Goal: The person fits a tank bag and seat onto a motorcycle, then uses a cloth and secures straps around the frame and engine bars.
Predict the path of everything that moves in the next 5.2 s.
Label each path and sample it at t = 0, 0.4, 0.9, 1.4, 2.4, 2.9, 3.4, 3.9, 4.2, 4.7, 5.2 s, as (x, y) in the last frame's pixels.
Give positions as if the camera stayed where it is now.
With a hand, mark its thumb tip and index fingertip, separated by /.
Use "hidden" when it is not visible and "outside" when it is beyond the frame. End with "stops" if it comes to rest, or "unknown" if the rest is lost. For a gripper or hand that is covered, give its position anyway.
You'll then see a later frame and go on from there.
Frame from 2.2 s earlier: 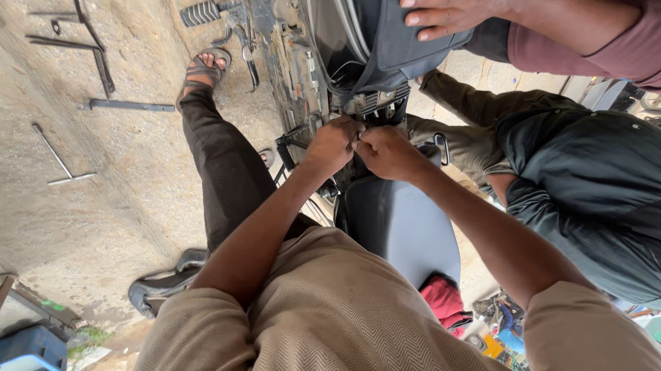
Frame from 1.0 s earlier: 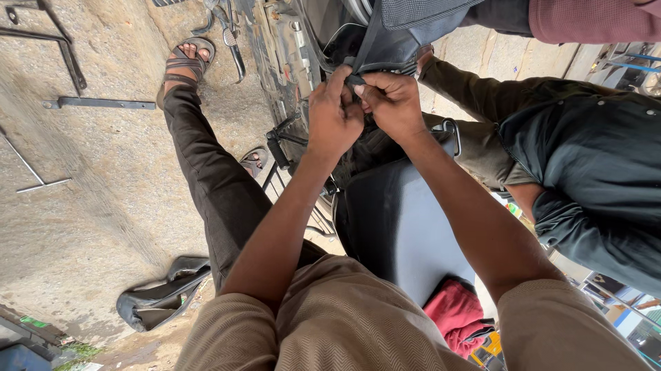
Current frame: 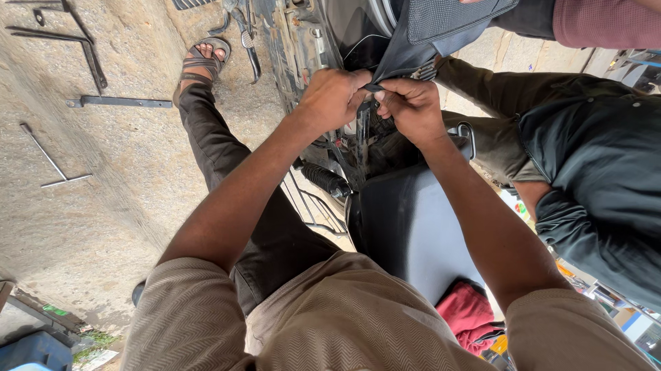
left hand: (367, 95)/(360, 93) (374, 108)/(362, 89) (363, 92)/(362, 81) (335, 126)/(328, 122) (330, 80)/(338, 77) (361, 84)/(360, 80) (356, 99)/(369, 74) (350, 104)/(363, 91) (359, 102)/(369, 94) (366, 82)/(364, 77) (359, 94)/(371, 77)
right hand: (379, 94)/(375, 89) (380, 95)/(377, 89) (379, 91)/(376, 85) (406, 90)/(401, 86) (361, 119)/(377, 100) (371, 95)/(373, 91) (375, 93)/(379, 86) (364, 105)/(360, 98) (367, 111)/(367, 106) (370, 92)/(373, 87) (372, 94)/(381, 87)

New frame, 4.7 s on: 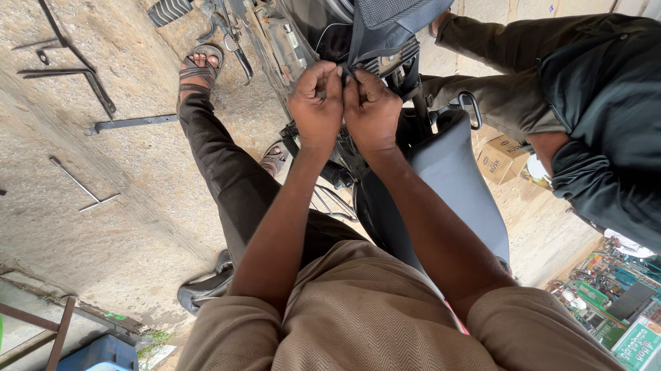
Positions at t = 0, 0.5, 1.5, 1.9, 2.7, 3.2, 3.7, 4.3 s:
black tank bag strap: (347, 70) (353, 74) (349, 78) (349, 73) (347, 75) (343, 77) (344, 81) (344, 85)
left hand: (342, 72)/(338, 66) (339, 84)/(348, 64) (346, 82)/(350, 80) (341, 76)/(342, 61) (339, 82)/(346, 70) (332, 92)/(331, 72) (324, 93)/(329, 83) (338, 84)/(340, 80)

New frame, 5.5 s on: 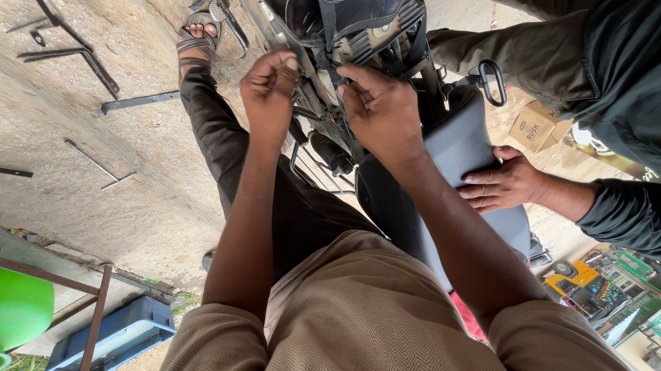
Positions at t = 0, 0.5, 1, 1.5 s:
black tank bag strap: (333, 72) (329, 70) (326, 68) (312, 40)
left hand: (291, 63)/(298, 60) (312, 68)/(312, 68) (319, 87)/(315, 69) (314, 80)/(317, 54)
right hand: (341, 92)/(339, 76) (342, 96)/(341, 80) (366, 178)/(368, 160) (421, 272)/(419, 253)

